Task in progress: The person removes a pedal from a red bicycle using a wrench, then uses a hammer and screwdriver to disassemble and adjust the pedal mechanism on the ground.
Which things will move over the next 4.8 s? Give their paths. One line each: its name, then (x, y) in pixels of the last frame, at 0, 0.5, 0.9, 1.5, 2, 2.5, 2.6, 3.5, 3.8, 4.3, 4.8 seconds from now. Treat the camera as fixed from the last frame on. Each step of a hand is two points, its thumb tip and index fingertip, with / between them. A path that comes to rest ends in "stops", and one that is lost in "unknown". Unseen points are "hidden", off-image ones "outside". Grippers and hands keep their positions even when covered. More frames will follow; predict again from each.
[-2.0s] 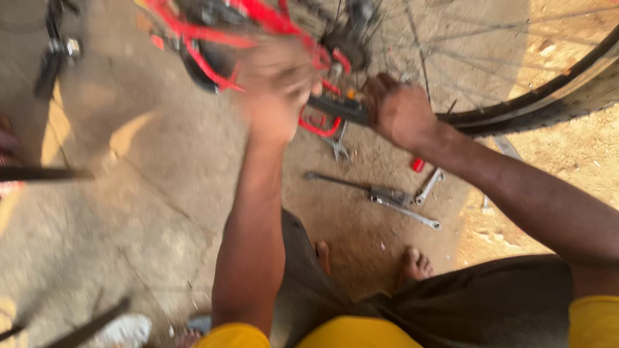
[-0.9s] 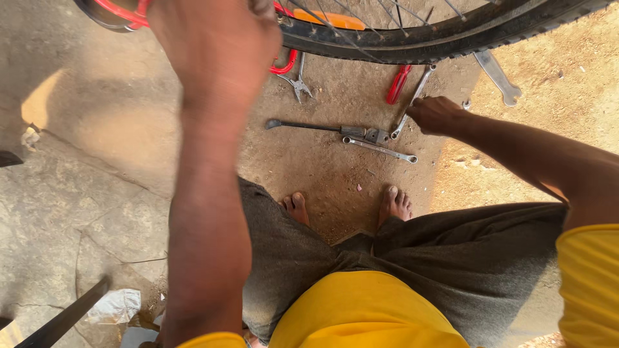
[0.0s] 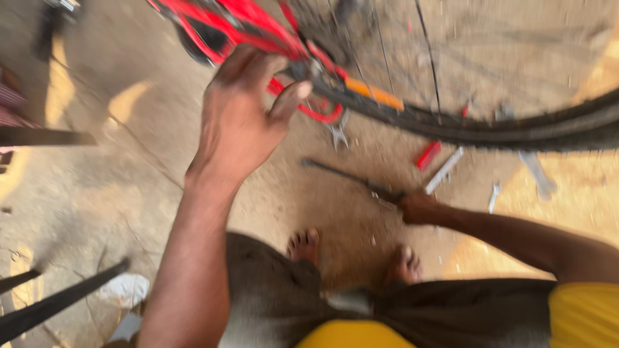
silver double-ended ring spanner: (393, 200) (325, 173) (346, 121) (376, 122) (230, 52) (309, 101) (235, 59) (378, 122) (320, 108) (376, 127) (365, 127)
red bicycle: (285, 43) (254, 9) outside outside outside outside outside outside outside outside outside
left hand: (297, 85)/(277, 60) outside outside outside outside outside outside outside outside (311, 89)/(288, 31) (294, 89)/(272, 27)
right hand: (403, 218)/(402, 213) (345, 187)/(337, 190) (373, 151)/(365, 123) (375, 125)/(378, 118) (208, 89)/(205, 69) (297, 111)/(312, 83) (234, 87)/(248, 64) (344, 103)/(361, 104) (326, 107)/(335, 111) (337, 106)/(359, 116) (326, 102)/(346, 110)

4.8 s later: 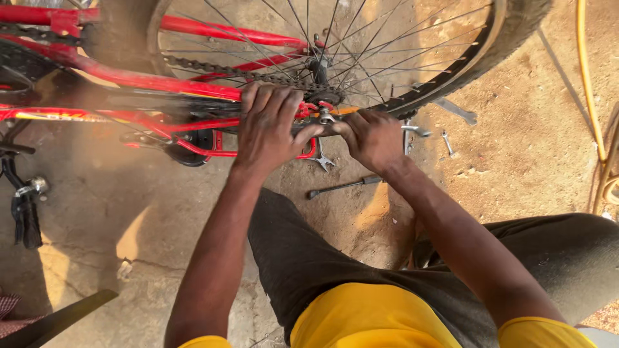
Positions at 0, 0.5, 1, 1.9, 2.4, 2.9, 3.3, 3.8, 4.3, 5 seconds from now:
silver double-ended ring spanner: (375, 126) (375, 130) (376, 129) (375, 126) (355, 131) (374, 126) (381, 129) (363, 140) (367, 123) (366, 136)
red bicycle: (208, 87) (192, 94) (188, 94) (196, 90) (204, 91) (203, 93) (206, 97) (202, 97) (198, 91) (205, 102)
left hand: (316, 131)/(293, 102) (24, 178)/outside (119, 141)/(73, 131) (320, 131)/(301, 101) (324, 125)/(305, 102) (325, 131)/(302, 104) (325, 126)/(302, 106) (327, 130)/(303, 104) (324, 129)/(303, 101) (326, 124)/(301, 109)
right hand: (335, 130)/(346, 129) (332, 127)/(346, 125) (333, 127)/(344, 122) (335, 129)/(347, 123) (340, 128)/(348, 125) (356, 126)/(376, 124) (417, 135)/(403, 125) (355, 145)/(358, 140) (362, 134)/(374, 129) (372, 141)/(370, 135)

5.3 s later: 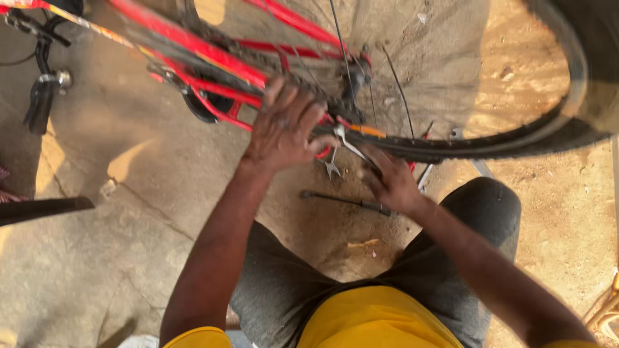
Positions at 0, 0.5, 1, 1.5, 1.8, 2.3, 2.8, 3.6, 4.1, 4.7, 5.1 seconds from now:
silver double-ended ring spanner: (366, 159) (430, 194) (431, 201) (423, 213) (422, 213) (542, 157) outside hidden hidden hidden outside
black kickstand with metal bracket: (348, 201) (348, 201) (351, 207) (350, 221) (360, 208) (440, 175) (519, 201) hidden hidden hidden outside
red bicycle: (237, 68) (333, 129) (333, 129) (333, 129) (333, 129) (333, 129) (333, 129) (333, 129) (333, 129) (136, 8) outside
left hand: (343, 139)/(325, 103) (368, 199)/(363, 190) (371, 216)/(374, 204) (369, 222)/(367, 207) (373, 219)/(378, 198) (450, 187)/(465, 153) (531, 233)/(569, 180) unknown
right hand: (365, 172)/(367, 153) (434, 199)/(427, 197) (420, 196)/(419, 189) (404, 207)/(402, 202) (407, 211)/(407, 203) (529, 149)/(529, 147) (615, 80)/(600, 78) unknown

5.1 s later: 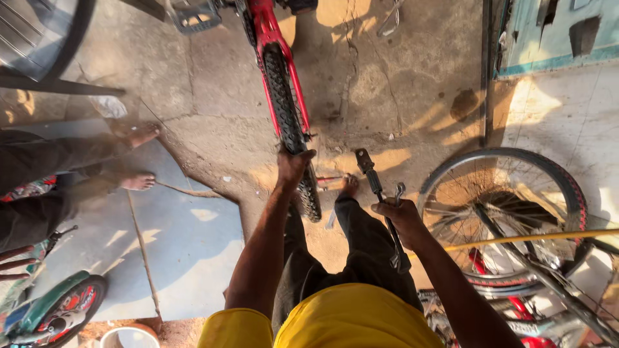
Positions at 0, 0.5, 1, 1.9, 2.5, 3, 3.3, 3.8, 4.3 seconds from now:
silver double-ended ring spanner: (397, 220) (331, 217) (306, 176) (322, 196) (340, 176) (417, 208) (469, 172) (503, 237) (374, 315)
black kickstand with metal bracket: (384, 208) (324, 199) (297, 182) (305, 183) (302, 202) (368, 218) (399, 221) (415, 278) outside
red bicycle: (273, 48) (252, 97) (251, 85) stops
left hand: (311, 149)/(301, 141) (259, 177)/(238, 165) (302, 206)/(307, 192) (290, 158)/(297, 153) (312, 189)/(320, 179) (380, 217)/(379, 199) (431, 215)/(431, 183) (428, 281)/(421, 264) (333, 330)/(355, 333)
right hand: (375, 205)/(378, 211) (317, 199)/(318, 206) (295, 184)/(298, 190) (311, 196)/(310, 204) (341, 159)/(326, 161) (407, 186)/(386, 185) (437, 169)/(444, 181) (465, 243)/(466, 242) (341, 307)/(355, 314)

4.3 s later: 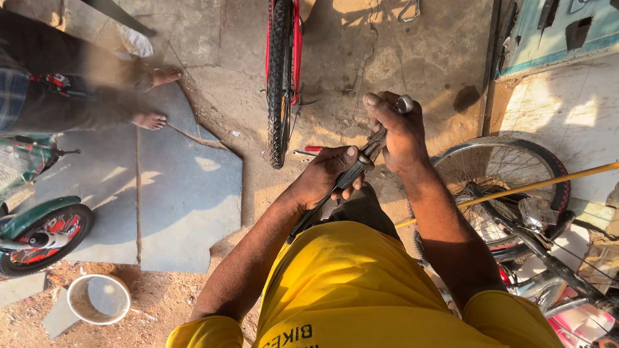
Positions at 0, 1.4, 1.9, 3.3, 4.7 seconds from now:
silver double-ended ring spanner: (397, 114) (435, 119) (472, 124) outside (355, 100)
black kickstand with metal bracket: (343, 182) (388, 151) (456, 123) outside (397, 138)
left hand: (354, 148)/(368, 169) (411, 146)/(404, 133) (479, 131)/(461, 123) outside (391, 128)/(393, 135)
right hand: (371, 102)/(378, 122) (415, 115)/(409, 117) (481, 103)/(476, 107) outside (355, 105)/(352, 108)

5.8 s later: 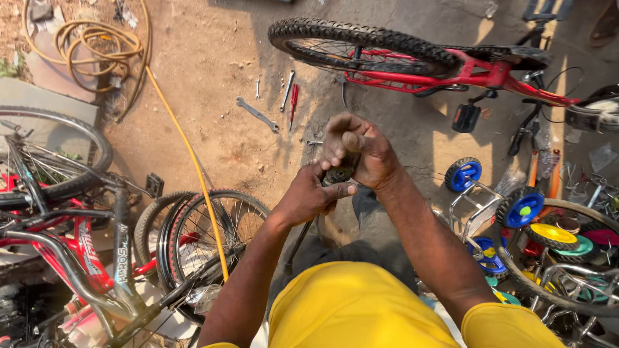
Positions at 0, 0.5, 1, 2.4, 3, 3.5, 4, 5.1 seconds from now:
black kickstand with metal bracket: (327, 189) (417, 217) (489, 219) outside outside outside outside outside
left hand: (354, 190)/(342, 188) (426, 226)/(417, 208) (500, 230)/(493, 203) outside outside outside outside outside
right hand: (355, 129)/(334, 123) (521, 181)/(491, 155) outside outside outside outside outside outside

